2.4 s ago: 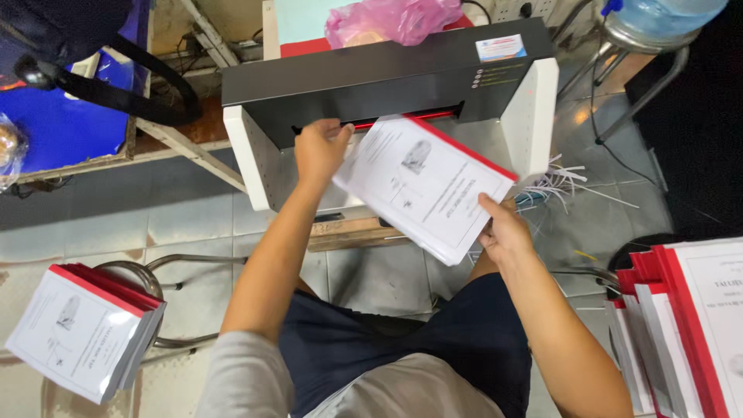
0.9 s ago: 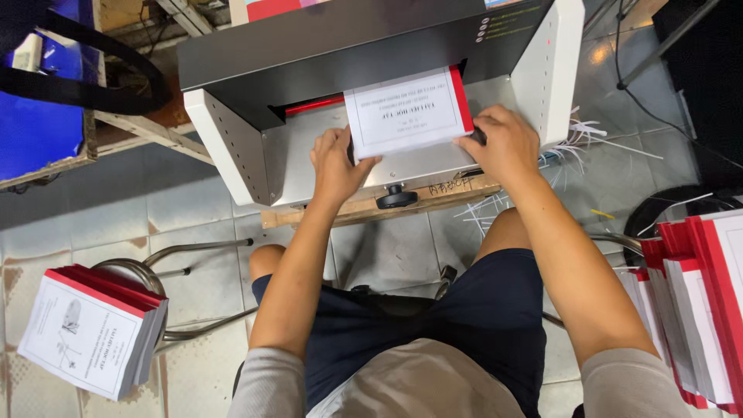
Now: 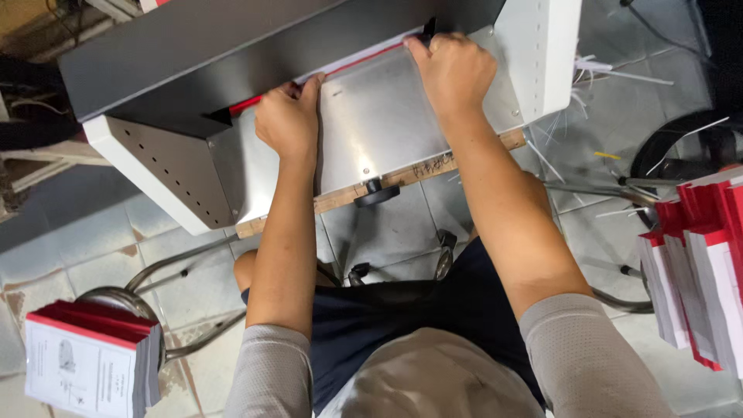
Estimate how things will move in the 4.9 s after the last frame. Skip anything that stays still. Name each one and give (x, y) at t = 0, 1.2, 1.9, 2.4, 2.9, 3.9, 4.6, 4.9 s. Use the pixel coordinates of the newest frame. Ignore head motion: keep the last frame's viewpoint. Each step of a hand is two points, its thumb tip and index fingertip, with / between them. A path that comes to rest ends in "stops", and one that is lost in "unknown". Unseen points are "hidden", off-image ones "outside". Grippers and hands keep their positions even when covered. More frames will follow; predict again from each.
white booklets with red spine: (362, 57) (360, 72) stops
left hand: (321, 75)/(302, 103) (283, 174)/(241, 170) (281, 213)/(219, 220) (283, 211)/(221, 218) (286, 214)/(229, 221) (285, 214)/(230, 220) (293, 216)/(232, 218) (293, 219)/(232, 218)
right hand: (406, 41)/(439, 58) (479, 131)/(510, 123) (477, 147)/(549, 121) (477, 146)/(545, 121) (476, 144)/(548, 117) (474, 147)/(548, 113) (471, 159)/(540, 113) (472, 159)/(539, 113)

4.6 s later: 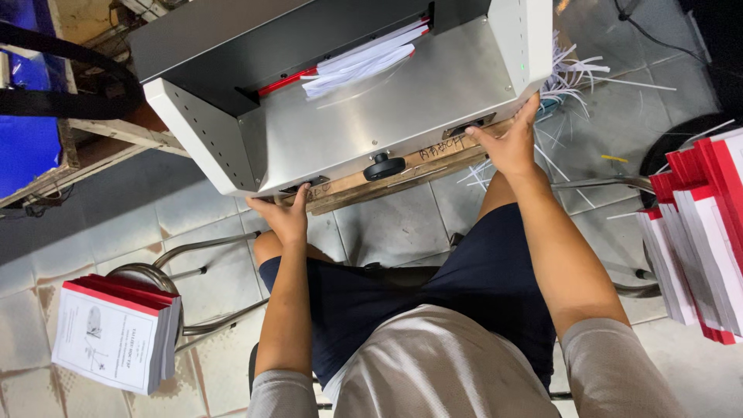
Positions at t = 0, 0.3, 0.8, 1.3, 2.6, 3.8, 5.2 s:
bunch of white paper strips: (360, 70) (360, 70) (360, 70) (360, 70) (351, 66) (458, 104) hidden
left hand: (306, 186)/(252, 185) (306, 188)/(252, 185) (307, 191)/(254, 188) (307, 191)/(253, 188) (367, 101)/(357, 71) (469, 133)/(467, 114) (321, 61)/(305, 75)
right hand: (469, 131)/(529, 83) (469, 130)/(527, 83) (473, 136)/(525, 89) (473, 137)/(524, 87) (411, 47)/(428, 28) (483, 130)/(467, 132) (413, 40)/(427, 25)

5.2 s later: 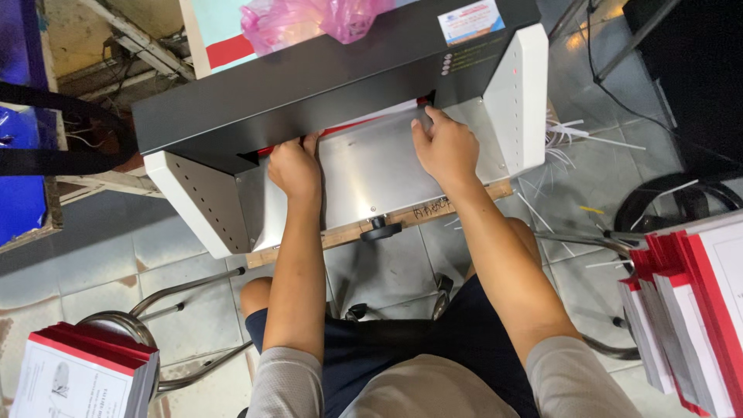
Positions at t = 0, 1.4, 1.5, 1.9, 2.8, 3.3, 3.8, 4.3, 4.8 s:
white booklets with red spine: (369, 117) (363, 215) (362, 251) (201, 380) (66, 415) stops
white booklets with red spine: (717, 290) (717, 290) (717, 290) (717, 290) (717, 290) (717, 290) (693, 306) outside (460, 299)
left hand: (320, 130)/(303, 142) (321, 274)/(325, 264) (318, 317)/(329, 305) outside outside (545, 384)/(554, 362) (669, 258)/(650, 230) (707, 280)/(721, 204) (405, 352)/(405, 328)
right hand: (411, 123)/(425, 107) (436, 254)/(435, 234) (441, 290)/(440, 267) (270, 373)/(255, 338) (199, 348)/(188, 332) outside outside outside (555, 306)/(568, 240)

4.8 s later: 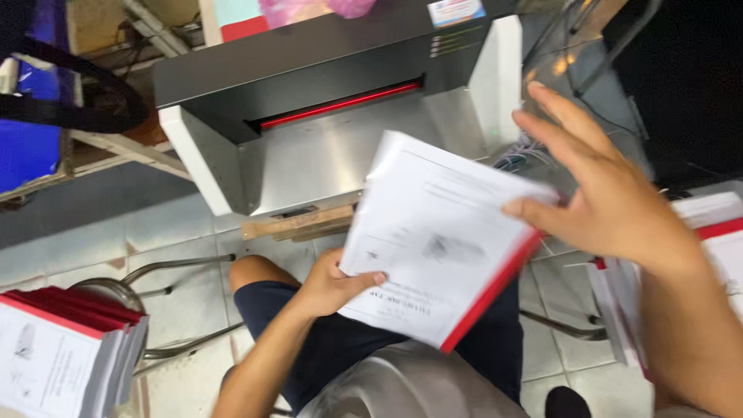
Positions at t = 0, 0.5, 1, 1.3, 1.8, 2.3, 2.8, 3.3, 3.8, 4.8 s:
white booklets with red spine: (441, 242) (365, 184) (372, 141) (379, 131) (379, 102) (376, 95) (375, 95) (372, 101) stops
left hand: (384, 277)/(386, 260) (344, 209)/(336, 208) (353, 199)/(322, 172) (355, 180)/(335, 155) (349, 118)/(328, 125) (345, 106)/(329, 123) (341, 105)/(328, 116) (314, 188)/(284, 181) (295, 219)/(243, 217) (294, 219)/(240, 218)
right hand: (521, 208)/(532, 143) (430, 193)/(425, 180) (416, 147)/(434, 124) (426, 160)/(435, 127) (416, 103)/(442, 109) (413, 88)/(439, 103) (418, 83)/(442, 104) (448, 155)/(467, 148) (459, 180)/(514, 151) (462, 176)/(512, 152)

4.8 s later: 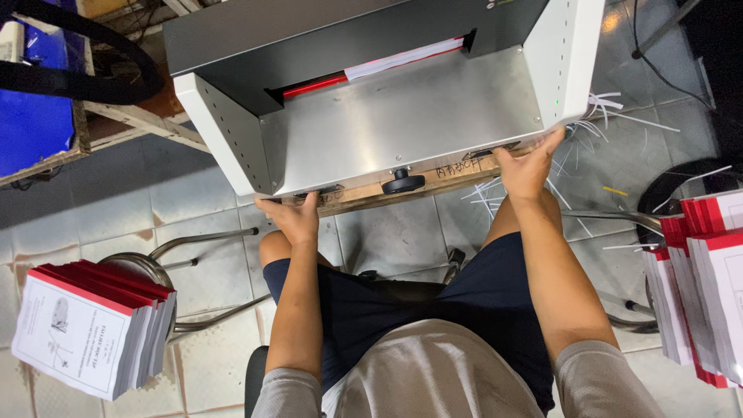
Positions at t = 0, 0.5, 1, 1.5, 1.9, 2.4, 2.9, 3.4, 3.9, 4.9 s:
left hand: (314, 190)/(257, 188) (313, 189)/(257, 188) (313, 189)/(259, 187) (315, 189)/(259, 187) (319, 191)/(262, 183) (319, 193)/(262, 185) (318, 195)/(264, 187) (319, 196)/(264, 187) (341, 214)/(323, 199) (424, 99)/(409, 59)
right hand: (496, 147)/(556, 120) (494, 146)/(561, 120) (493, 147)/(559, 122) (490, 149)/(552, 118) (491, 156)/(551, 113) (493, 158)/(547, 114) (495, 159)/(546, 118) (496, 159)/(548, 119) (499, 152)/(501, 140) (449, 72)/(453, 76)

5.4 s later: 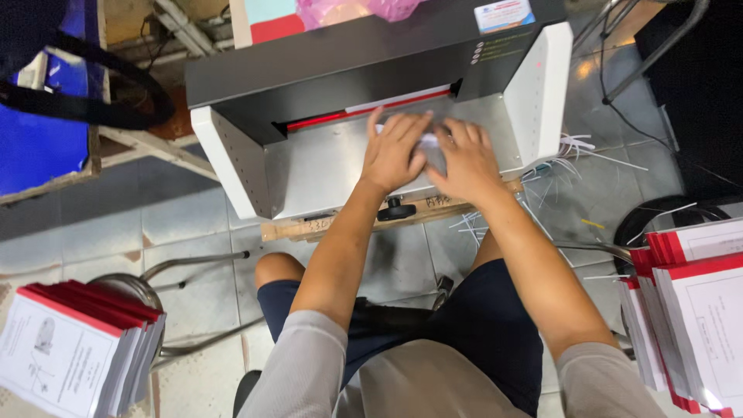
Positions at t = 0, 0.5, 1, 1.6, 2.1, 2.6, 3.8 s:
white booklets with red spine: (397, 99) (397, 99) (397, 99) (397, 99) (404, 97) (390, 102) (144, 334)
bunch of white paper strips: (425, 139) (464, 206) (565, 95) hidden hidden hidden hidden
left hand: (415, 150)/(424, 118) (350, 122)/(354, 113) (365, 113)/(376, 118) (363, 108)/(341, 121) (351, 109)/(340, 124) (345, 118)/(334, 135) outside/(142, 407)
right hand: (430, 167)/(440, 127) (489, 188)/(486, 186) (561, 108)/(570, 117) (453, 119)/(456, 110) (440, 104)/(455, 87) (428, 109)/(431, 116) (216, 323)/(207, 291)

